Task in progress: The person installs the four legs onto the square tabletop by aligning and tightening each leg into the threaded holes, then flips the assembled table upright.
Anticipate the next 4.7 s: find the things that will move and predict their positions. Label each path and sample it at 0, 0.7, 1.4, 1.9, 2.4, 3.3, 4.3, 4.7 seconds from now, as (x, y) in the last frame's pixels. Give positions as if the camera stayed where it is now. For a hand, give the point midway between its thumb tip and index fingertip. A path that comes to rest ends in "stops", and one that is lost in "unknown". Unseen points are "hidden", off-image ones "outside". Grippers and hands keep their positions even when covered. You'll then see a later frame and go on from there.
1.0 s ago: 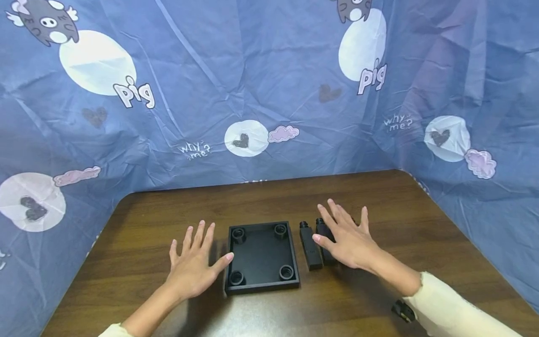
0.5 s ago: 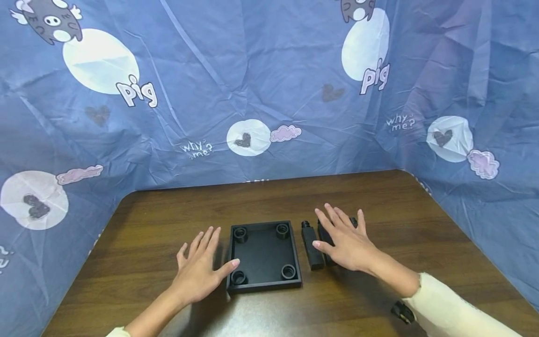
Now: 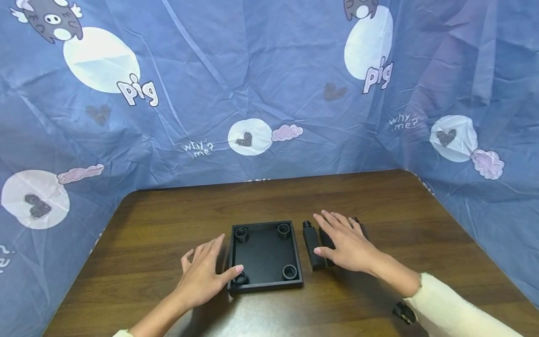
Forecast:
black square table leg: (312, 246) (312, 246) (312, 246) (313, 245) (312, 245) (312, 246) (311, 249) (311, 232)
left hand: (232, 245) (236, 258) (237, 264) stops
right hand: (310, 227) (310, 238) (310, 247) (315, 251) (313, 250) (309, 253) (305, 245) (304, 228)

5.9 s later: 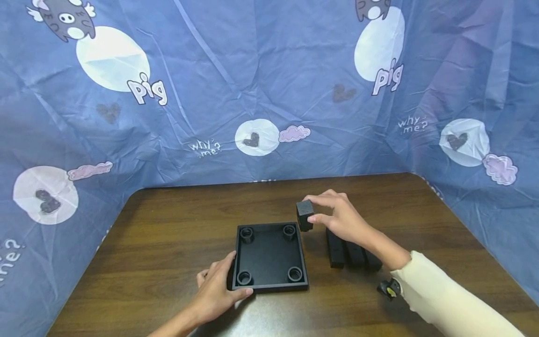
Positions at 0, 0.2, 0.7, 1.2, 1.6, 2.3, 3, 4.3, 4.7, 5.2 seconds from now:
black square table leg: (305, 216) (300, 214) (291, 214) (278, 214) (269, 214) (252, 214) (246, 220) stops
right hand: (301, 207) (296, 205) (289, 202) (276, 201) (268, 202) (253, 200) (245, 205) (240, 208) (240, 211) (239, 202)

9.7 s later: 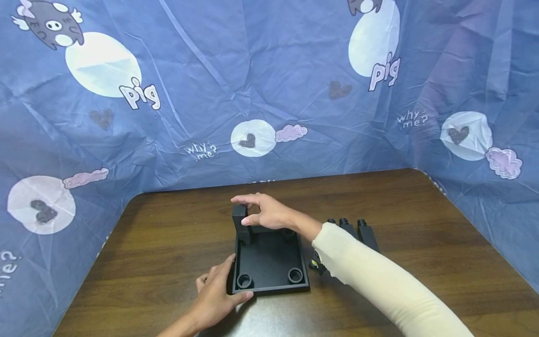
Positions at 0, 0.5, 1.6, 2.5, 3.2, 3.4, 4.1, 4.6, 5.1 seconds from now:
right hand: (236, 208) (253, 204) (291, 218) (314, 229) (326, 244) (328, 249) (330, 255) (329, 255) (320, 246)

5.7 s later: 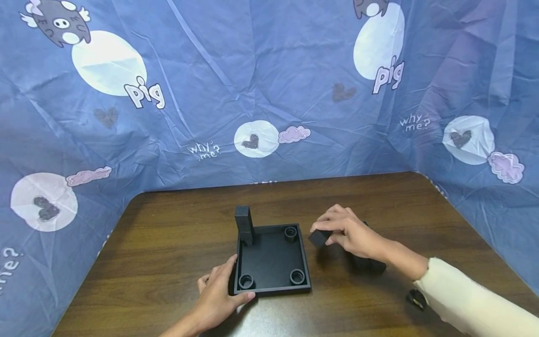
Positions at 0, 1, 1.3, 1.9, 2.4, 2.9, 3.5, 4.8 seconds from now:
black square table leg: (322, 236) (304, 215) (296, 215) (291, 219) stops
right hand: (312, 234) (300, 206) (293, 203) (288, 205) (288, 209) (283, 208) (286, 209) (282, 203)

